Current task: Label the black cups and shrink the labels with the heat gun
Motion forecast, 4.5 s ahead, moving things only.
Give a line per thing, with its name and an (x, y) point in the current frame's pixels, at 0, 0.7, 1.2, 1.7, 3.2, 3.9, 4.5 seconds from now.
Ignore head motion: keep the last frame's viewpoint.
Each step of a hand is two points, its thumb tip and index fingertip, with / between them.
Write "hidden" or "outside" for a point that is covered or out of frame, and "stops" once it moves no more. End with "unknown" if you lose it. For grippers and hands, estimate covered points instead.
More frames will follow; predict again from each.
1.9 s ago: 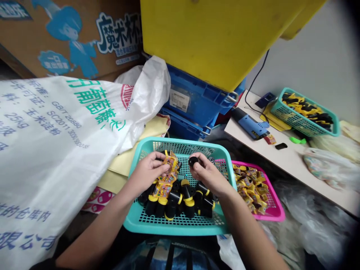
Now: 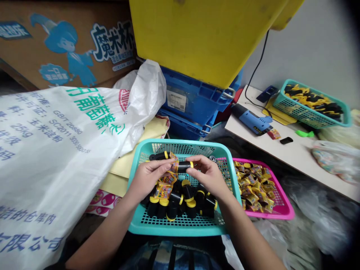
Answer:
black cup with yellow lid: (183, 167) (179, 173) (183, 175) (188, 186) (183, 176) (179, 168) (178, 171)
yellow printed label sleeve: (173, 167) (173, 172) (180, 175) (185, 185) (180, 176) (177, 168) (174, 170)
left hand: (173, 165)/(175, 160) (184, 180)/(180, 167) (176, 173)/(183, 166) (180, 183)/(183, 178) (180, 173)/(188, 166) (174, 168)/(178, 158) (183, 176)/(179, 165)
right hand: (186, 170)/(186, 162) (187, 174)/(178, 168) (193, 172)/(183, 167) (201, 190)/(187, 177) (190, 166)/(177, 160) (181, 175)/(180, 160) (186, 178)/(182, 157)

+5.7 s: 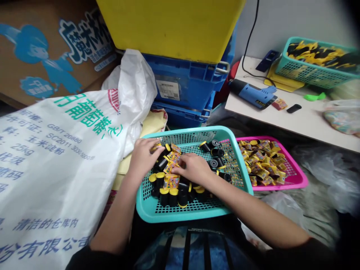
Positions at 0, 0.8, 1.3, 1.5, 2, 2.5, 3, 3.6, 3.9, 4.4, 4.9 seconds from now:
black cup with yellow lid: hidden hidden hidden hidden hidden hidden (200, 179) (202, 169) (193, 141) (186, 154) (177, 159)
yellow printed label sleeve: (174, 158) (177, 154) (174, 157) (167, 154) (173, 155) (170, 150) (171, 151) (171, 154) (173, 154) (174, 155) (173, 159)
left hand: (164, 147)/(162, 142) (172, 157)/(170, 149) (168, 154)/(168, 154) (161, 151)/(163, 152) (168, 153)/(168, 157) (168, 148)/(165, 147) (167, 149)/(168, 147) (170, 153)/(168, 152) (171, 153)/(173, 152) (172, 153)/(173, 151) (181, 162)/(179, 152)
right hand: (173, 169)/(181, 166) (182, 156)/(183, 157) (174, 159)/(182, 165) (177, 153)/(175, 150) (175, 155)/(173, 153) (190, 178)/(197, 168) (200, 186)/(195, 173) (196, 176)/(195, 168) (193, 146)/(189, 140) (189, 160)/(186, 148) (184, 166)/(183, 153)

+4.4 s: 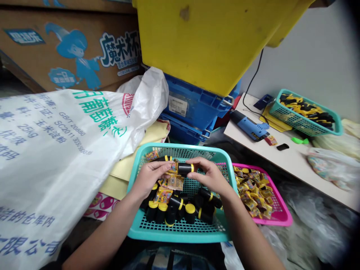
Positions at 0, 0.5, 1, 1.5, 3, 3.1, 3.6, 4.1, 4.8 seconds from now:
black cup with yellow lid: (185, 169) (176, 172) (174, 175) (177, 175) (179, 175) (179, 175) (175, 174) (176, 178) (154, 170)
yellow printed label sleeve: (173, 167) (172, 172) (170, 174) (175, 175) (176, 174) (176, 174) (171, 174) (172, 178) (152, 169)
left hand: (172, 165)/(172, 163) (179, 176)/(178, 165) (181, 179)/(177, 170) (170, 171)/(177, 166) (174, 170)/(171, 172) (174, 170)/(171, 173) (181, 180)/(178, 170) (181, 183)/(180, 173) (155, 167)/(156, 162)
right hand: (187, 175)/(185, 163) (181, 180)/(181, 167) (182, 173)/(177, 170) (184, 174)/(179, 167) (177, 182)/(176, 172) (177, 181)/(177, 172) (183, 176)/(175, 165) (188, 173)/(177, 170) (177, 178)/(179, 178)

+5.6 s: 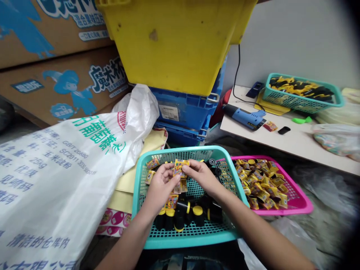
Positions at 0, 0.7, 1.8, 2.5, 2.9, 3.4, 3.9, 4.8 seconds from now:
black cup with yellow lid: hidden (191, 174) (186, 169) (178, 174) (158, 178) hidden hidden hidden
yellow printed label sleeve: (181, 168) (172, 163) (177, 171) (175, 174) (156, 178) hidden hidden hidden
left hand: (181, 173)/(175, 166) (170, 161)/(169, 161) (175, 168)/(175, 166) (187, 179)/(182, 170) (158, 175)/(159, 175) (164, 175)/(166, 172) (174, 168)/(167, 156) (167, 164)/(168, 165)
right hand: (181, 168)/(183, 173) (195, 178)/(189, 170) (187, 175)/(185, 162) (183, 172)/(177, 170) (193, 158)/(193, 160) (176, 174)/(183, 177) (185, 159)/(184, 168) (189, 164)/(187, 160)

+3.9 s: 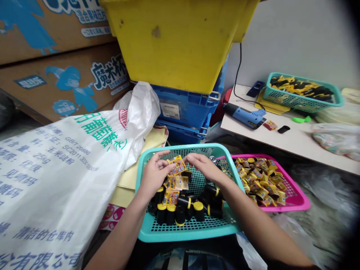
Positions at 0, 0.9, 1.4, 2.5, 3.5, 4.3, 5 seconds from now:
black cup with yellow lid: hidden (185, 160) (174, 166) (149, 178) (149, 172) stops
yellow printed label sleeve: (177, 165) (173, 163) (171, 166) (148, 179) (149, 172) stops
black cup with yellow lid: hidden hidden hidden hidden hidden (189, 157) (182, 168)
yellow printed label sleeve: hidden hidden hidden (181, 175) (183, 167) (176, 161) (175, 168)
left hand: (176, 164)/(169, 153) (169, 161)/(170, 162) (180, 172)/(176, 164) (151, 169)/(151, 168) (179, 167)/(179, 158) (172, 160)/(171, 158) (184, 172)/(182, 162)
right hand: (186, 156)/(186, 165) (190, 161)/(188, 157) (182, 171)/(181, 164) (182, 174)/(183, 176) (192, 150)/(192, 162) (193, 157)/(190, 153) (188, 166)/(182, 160)

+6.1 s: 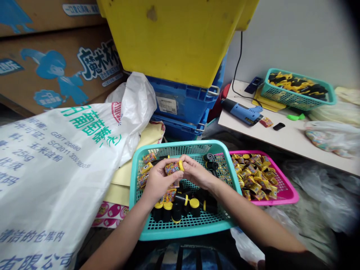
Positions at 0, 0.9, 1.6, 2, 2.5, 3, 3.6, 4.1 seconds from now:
black cup with yellow lid: (175, 167) (179, 162) (176, 166) (175, 169) (180, 146) (149, 157) stops
yellow printed label sleeve: (172, 168) (177, 164) (172, 167) (171, 170) (178, 146) (148, 157) stops
yellow printed label sleeve: hidden hidden hidden hidden hidden (176, 169) (174, 168) (182, 161)
left hand: (182, 171)/(178, 160) (177, 166)/(173, 159) (182, 170)/(180, 160) (181, 171)/(179, 160) (189, 150)/(187, 142) (168, 164)/(169, 161) (171, 168)/(170, 160) (172, 167)/(173, 158)
right hand: (182, 165)/(179, 167) (182, 165)/(185, 158) (184, 163)/(175, 158) (182, 165)/(177, 163) (176, 161)/(183, 166) (176, 171)/(176, 168) (174, 167)/(176, 165) (181, 160)/(185, 163)

